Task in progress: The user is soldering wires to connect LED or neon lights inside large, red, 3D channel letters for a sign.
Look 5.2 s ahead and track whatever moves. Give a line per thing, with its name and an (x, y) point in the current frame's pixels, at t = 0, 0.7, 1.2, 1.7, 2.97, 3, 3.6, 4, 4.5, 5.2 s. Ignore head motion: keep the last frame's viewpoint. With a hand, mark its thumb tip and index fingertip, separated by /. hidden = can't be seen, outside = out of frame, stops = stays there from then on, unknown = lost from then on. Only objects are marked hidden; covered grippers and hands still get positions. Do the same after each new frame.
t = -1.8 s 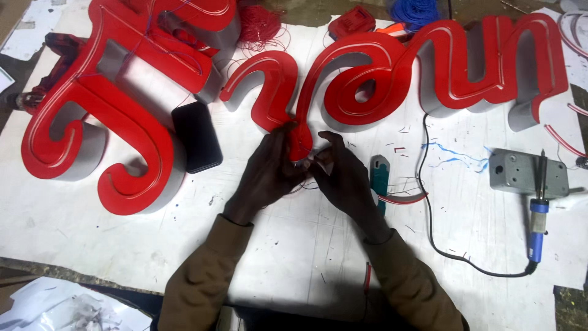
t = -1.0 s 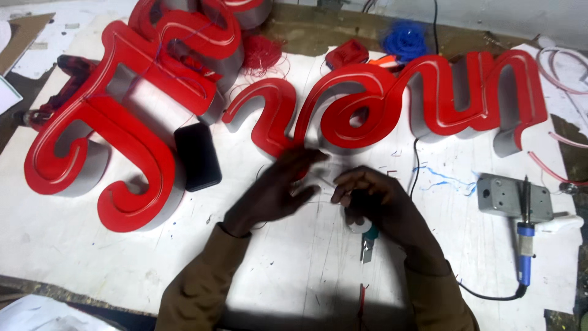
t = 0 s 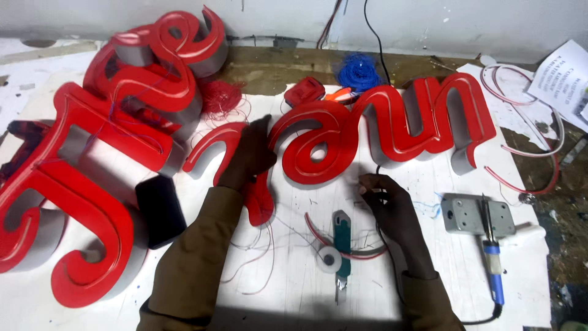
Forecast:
red cursive channel-letter word (vaun): (342, 143) (343, 148) (362, 114) (356, 114) (363, 102) (362, 102) (353, 111) (339, 129) (340, 134) (340, 134)
thin red and blue lead wires: (265, 244) (265, 244) (265, 244) (265, 244) (265, 244) (265, 244) (406, 183) (376, 178) (385, 176) (343, 214)
left hand: (269, 155)/(271, 115) (283, 142)/(286, 112) (316, 98)/(309, 65) (308, 101)/(301, 68) (330, 79)/(320, 56) (328, 79)/(319, 57) (313, 89)/(305, 65) (281, 125)/(287, 97) (359, 177)/(379, 145) (353, 215)/(349, 183)
right hand: (359, 188)/(359, 181) (367, 174)/(364, 159) (342, 145)/(336, 131) (363, 129)/(353, 132) (373, 164)/(386, 145) (372, 164)/(383, 149) (394, 166)/(398, 164) (368, 175)/(369, 162) (383, 162)/(379, 159) (359, 194)/(355, 177)

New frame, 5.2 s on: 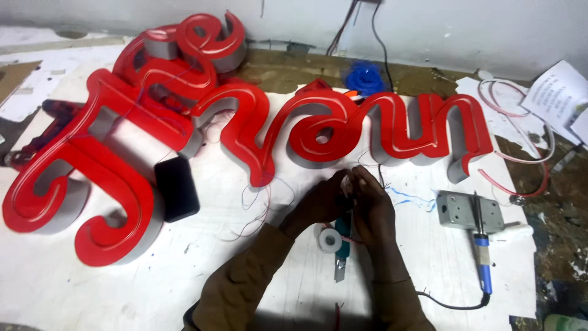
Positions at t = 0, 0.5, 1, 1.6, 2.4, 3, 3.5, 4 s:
thin red and blue lead wires: (349, 177) (318, 178) (306, 190) (363, 151) (380, 163) (354, 168) (307, 168) (274, 196)
teal utility knife: (342, 246) (342, 246) (360, 232) stops
left hand: (355, 199)/(352, 172) (294, 194)/(299, 197) (286, 219)/(289, 225) (364, 166)/(368, 150) (376, 151)/(371, 139) (315, 166)/(313, 142) (282, 177)/(282, 165) (244, 189)/(273, 151)
right hand: (361, 181)/(358, 167) (337, 213)/(343, 191) (361, 190)/(364, 173) (368, 171)/(367, 153) (373, 185)/(373, 176) (359, 198)/(353, 186) (329, 180)/(325, 159) (364, 155)/(395, 123)

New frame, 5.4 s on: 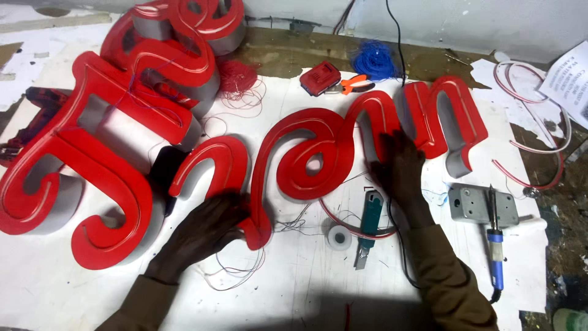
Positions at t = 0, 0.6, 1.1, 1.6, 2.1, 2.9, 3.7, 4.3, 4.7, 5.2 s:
red cursive channel-letter word (vaun): (335, 154) (347, 151) (346, 134) stops
thin red and blue lead wires: (289, 223) (289, 223) (289, 223) (289, 223) (289, 223) (309, 204) (300, 203) (308, 200) (322, 194) (330, 188)
left hand: (248, 235)/(249, 212) (242, 211)/(243, 188) (250, 204)/(248, 178) (251, 198)/(253, 175) (252, 197)/(261, 176) (297, 214)/(305, 210) (312, 284)/(309, 286) (295, 319)/(312, 275) (319, 206)/(315, 201) (321, 204)/(318, 202)
right hand: (371, 163)/(385, 133) (389, 168)/(404, 136) (382, 151)/(394, 122) (376, 152)/(381, 124) (294, 207)/(289, 189) (324, 220)/(319, 202) (321, 203)/(318, 204) (343, 182)/(338, 180) (342, 180)/(337, 169) (334, 190)/(332, 182)

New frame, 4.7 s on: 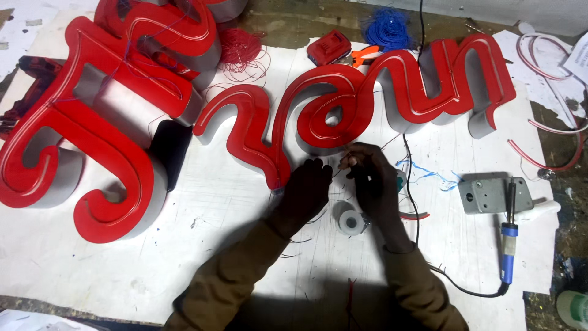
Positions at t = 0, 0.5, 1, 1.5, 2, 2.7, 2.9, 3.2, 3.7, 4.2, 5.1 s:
thin red and blue lead wires: (335, 173) (332, 174) (309, 171) (317, 195) (304, 184) (302, 186) (295, 192) (298, 191) (292, 190) (301, 190) (326, 185)
teal utility knife: (400, 184) (400, 184) (400, 184) (400, 184) (400, 184) (400, 184) (400, 184) (386, 172) (390, 195) stops
curved red neon strip offcut: (412, 217) (412, 217) (412, 217) (412, 217) (412, 217) (412, 217) (412, 217) (410, 216) (387, 206) stops
left hand: (325, 187)/(322, 181) (328, 184)/(326, 182) (306, 166)/(312, 160) (309, 203)/(310, 210) (292, 186)/(298, 184) (288, 187)/(297, 181) (286, 187)/(296, 180) (283, 186)/(292, 181) (275, 186)/(283, 178) (225, 172)/(226, 163) (326, 215)/(322, 207)
right hand: (352, 160)/(347, 147) (343, 170)/(341, 161) (320, 180)/(316, 163) (326, 187)/(318, 173) (328, 197)/(331, 184) (328, 197)/(324, 174) (306, 207)/(302, 186) (339, 190)/(341, 181) (302, 193)/(301, 191) (319, 187)/(320, 181) (348, 179)/(348, 172)

